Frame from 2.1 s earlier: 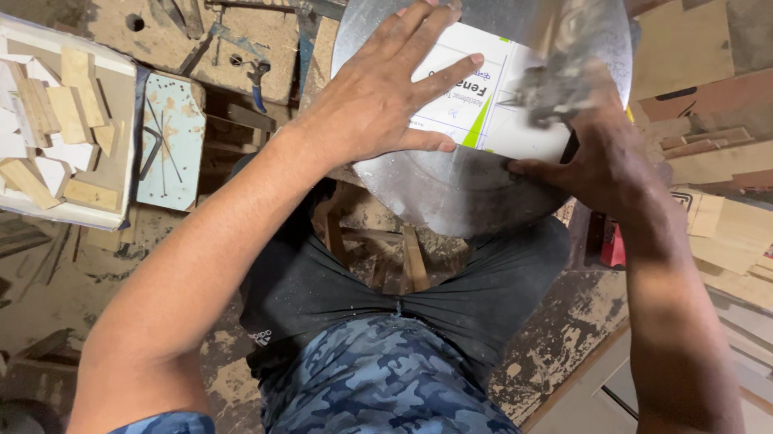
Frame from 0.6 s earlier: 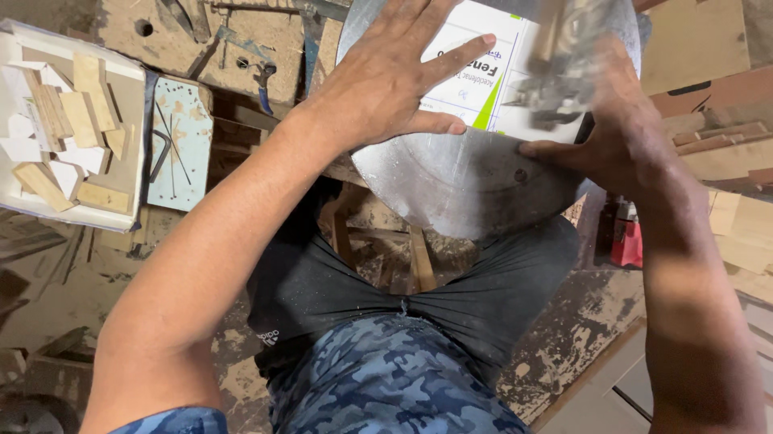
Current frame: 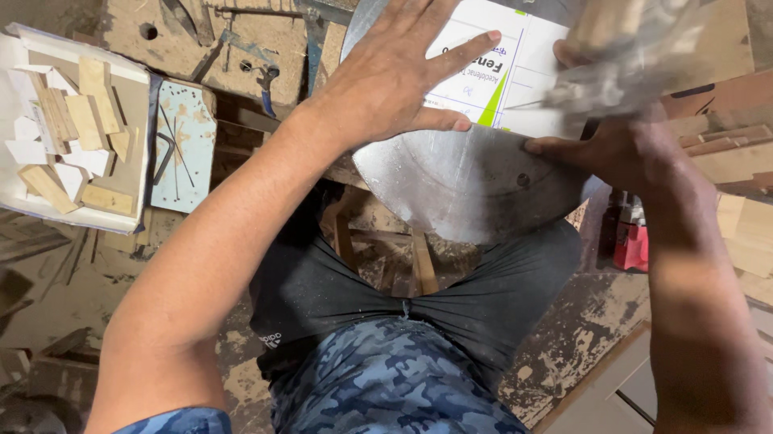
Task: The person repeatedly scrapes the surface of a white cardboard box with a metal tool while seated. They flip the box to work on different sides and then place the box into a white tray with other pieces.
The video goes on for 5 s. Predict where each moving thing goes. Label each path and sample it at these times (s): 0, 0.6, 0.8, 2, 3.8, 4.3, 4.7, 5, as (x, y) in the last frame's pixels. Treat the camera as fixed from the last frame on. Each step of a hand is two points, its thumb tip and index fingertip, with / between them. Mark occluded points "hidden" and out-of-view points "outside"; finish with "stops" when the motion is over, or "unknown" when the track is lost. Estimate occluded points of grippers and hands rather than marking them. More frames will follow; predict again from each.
white and green Fenac-labelled block: (469, 63) (467, 57) (466, 58) (453, 70) (443, 92) (445, 94) (424, 93) (430, 106)
plain white-faced offcut block: (540, 78) (540, 67) (535, 68) (516, 63) hidden hidden hidden (538, 177)
left hand: (463, 131)/(495, 42) (465, 124)/(497, 36) (468, 124)/(502, 36) (474, 129)/(509, 69) (482, 129)/(485, 66) (483, 126)/(486, 65) (480, 139)/(465, 57) (519, 265)/(544, 182)
right hand: (539, 150)/(550, 94) (542, 139)/(555, 93) (544, 139)/(557, 85) (572, 102)/(561, 84) unknown

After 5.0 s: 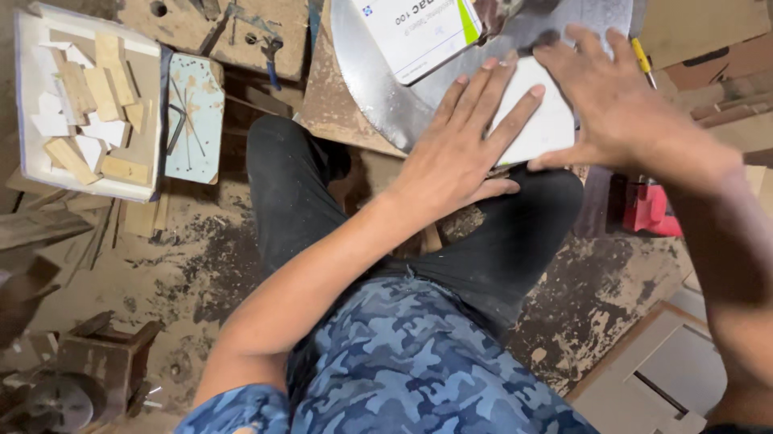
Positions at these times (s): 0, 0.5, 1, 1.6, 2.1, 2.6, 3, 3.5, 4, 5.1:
white and green Fenac-labelled block: (417, 27) (417, 27) (417, 27) (432, 82) (451, 93) (453, 88) (454, 83) (454, 80) (456, 83) (454, 75)
plain white-faced offcut block: (534, 115) (321, 136) (134, 115) stops
left hand: (515, 191)/(532, 91) (322, 202)/(257, 143) (168, 105)/(100, 108) (435, 153)/(435, 59) (440, 156)/(455, 58) (452, 147)/(465, 44) (453, 145)/(464, 43) (454, 141)/(464, 41) unknown
right hand: (537, 165)/(547, 49) (516, 219)/(553, 144) (458, 185)/(478, 136) (471, 182)/(488, 131) (480, 153)/(506, 63) (480, 146)/(504, 55) (483, 142)/(504, 53) (483, 140)/(502, 50) (486, 139)/(504, 50) (484, 132)/(505, 45)

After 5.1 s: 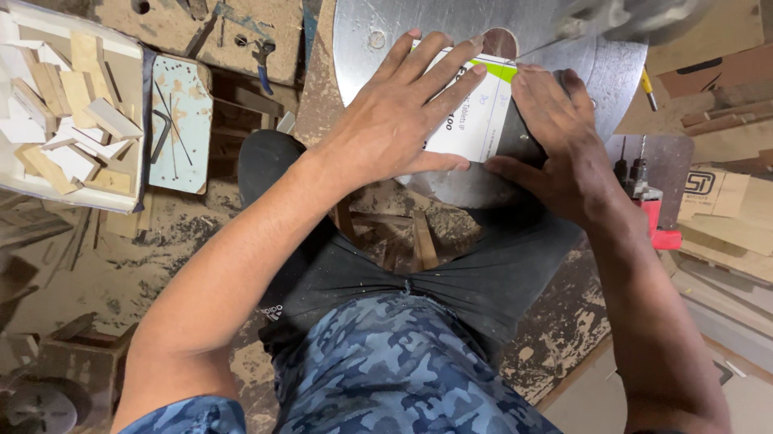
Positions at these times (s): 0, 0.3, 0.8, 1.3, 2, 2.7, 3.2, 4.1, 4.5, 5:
white and green Fenac-labelled block: (463, 106) (462, 107) (466, 98) (466, 94) (466, 87) (469, 76) (470, 68) (475, 53) (476, 45) (479, 36)
left hand: (460, 172)/(477, 66) (459, 174)/(481, 64) (462, 165)/(483, 56) (463, 163)/(484, 51) (462, 156)/(487, 44) (465, 147)/(488, 36) (467, 139)/(491, 26) (472, 126)/(499, 13) (473, 119)/(508, 18) (472, 111)/(511, 9)
right hand: (492, 165)/(519, 78) (488, 167)/(516, 81) (490, 159)/(519, 73) (490, 156)/(524, 69) (489, 148)/(523, 61) (493, 142)/(526, 55) (493, 136)/(525, 49) (499, 124)/(534, 41) (499, 118)/(531, 33) (507, 110)/(538, 39)

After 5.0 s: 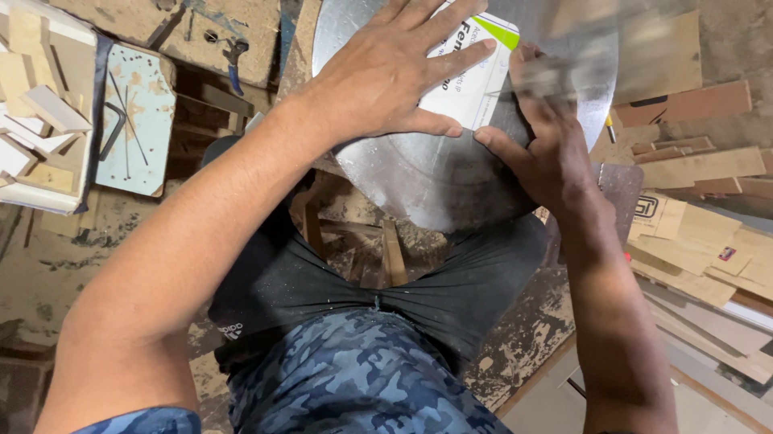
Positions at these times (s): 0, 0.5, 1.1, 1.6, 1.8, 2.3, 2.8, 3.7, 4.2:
white and green Fenac-labelled block: (459, 65) (460, 61) (456, 69) (460, 57) (461, 52) (463, 47) (466, 44) (464, 18) (82, 119)
left hand: (450, 138)/(492, 44) (453, 132)/(495, 43) (447, 139)/(495, 61) (457, 124)/(500, 48) (459, 122)/(500, 46) (460, 116)/(501, 42) (465, 111)/(502, 39) unknown
right hand: (483, 138)/(514, 73) (481, 134)/(513, 71) (478, 134)/(510, 82) (482, 123)/(510, 63) (487, 122)/(519, 64) (489, 115)/(526, 45) (493, 111)/(527, 43) (523, 58)/(525, 42) (462, 184)/(472, 160)

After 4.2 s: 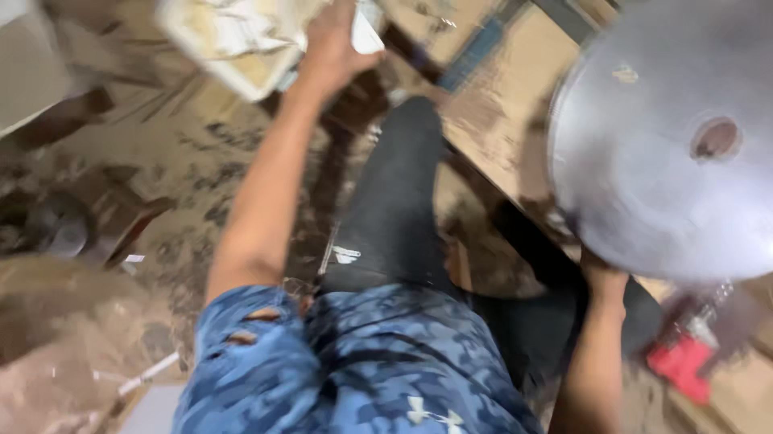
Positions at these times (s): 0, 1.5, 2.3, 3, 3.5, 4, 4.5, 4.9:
white and green Fenac-labelled block: (362, 30) (264, 57) stops
white and green Fenac-labelled block: hidden (639, 176) (639, 171) (643, 169) (644, 170) (641, 169) (643, 165) (647, 163)
left hand: (389, 49)/outside (601, 231)/(682, 153) (599, 226)/(686, 145) (601, 223)/(693, 147) (604, 224)/(693, 147) (611, 223)/(690, 151) (605, 218)/(689, 149) (605, 213)/(692, 144)
right hand: (581, 227)/(604, 209) (621, 240)/(711, 180) (628, 235)/(710, 174) (630, 235)/(707, 175) (626, 236)/(704, 172) (624, 238)/(705, 175) (625, 232)/(700, 171) (636, 229)/(712, 165)

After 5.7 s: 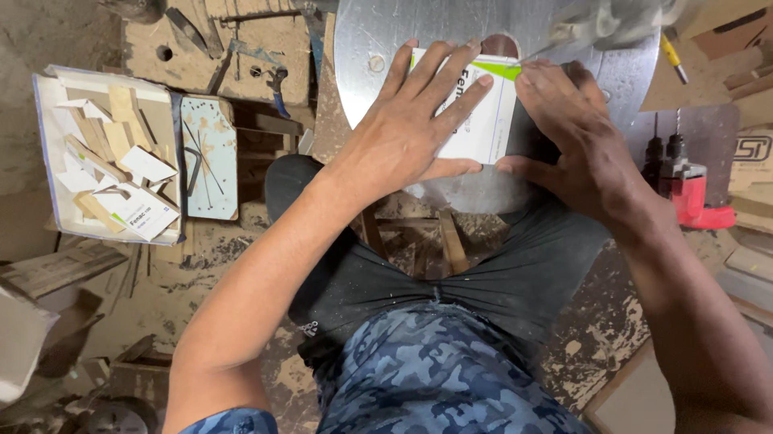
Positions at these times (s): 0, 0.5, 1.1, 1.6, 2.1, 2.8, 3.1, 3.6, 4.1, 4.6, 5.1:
white and green Fenac-labelled block: (465, 106) (464, 101) (462, 97) (466, 88) (469, 80) (471, 73) (472, 68) (473, 60) (473, 56) (475, 47) (477, 38)
left hand: (472, 171)/(486, 77) (470, 168)/(487, 71) (475, 164)/(485, 64) (475, 156)/(490, 59) (477, 151)/(491, 50) (476, 143)/(495, 41) (477, 140)/(494, 37) (480, 135)/(503, 36) (481, 131)/(506, 33) (484, 124)/(511, 25) (484, 114)/(514, 20)
right hand: (501, 169)/(518, 78) (503, 162)/(517, 68) (501, 156)/(522, 64) (504, 148)/(518, 72) (503, 141)/(519, 62) (505, 133)/(525, 61) (509, 134)/(528, 84) (506, 128)/(528, 54) (510, 122)/(534, 48) (519, 115)/(537, 62) (515, 111)/(544, 27)

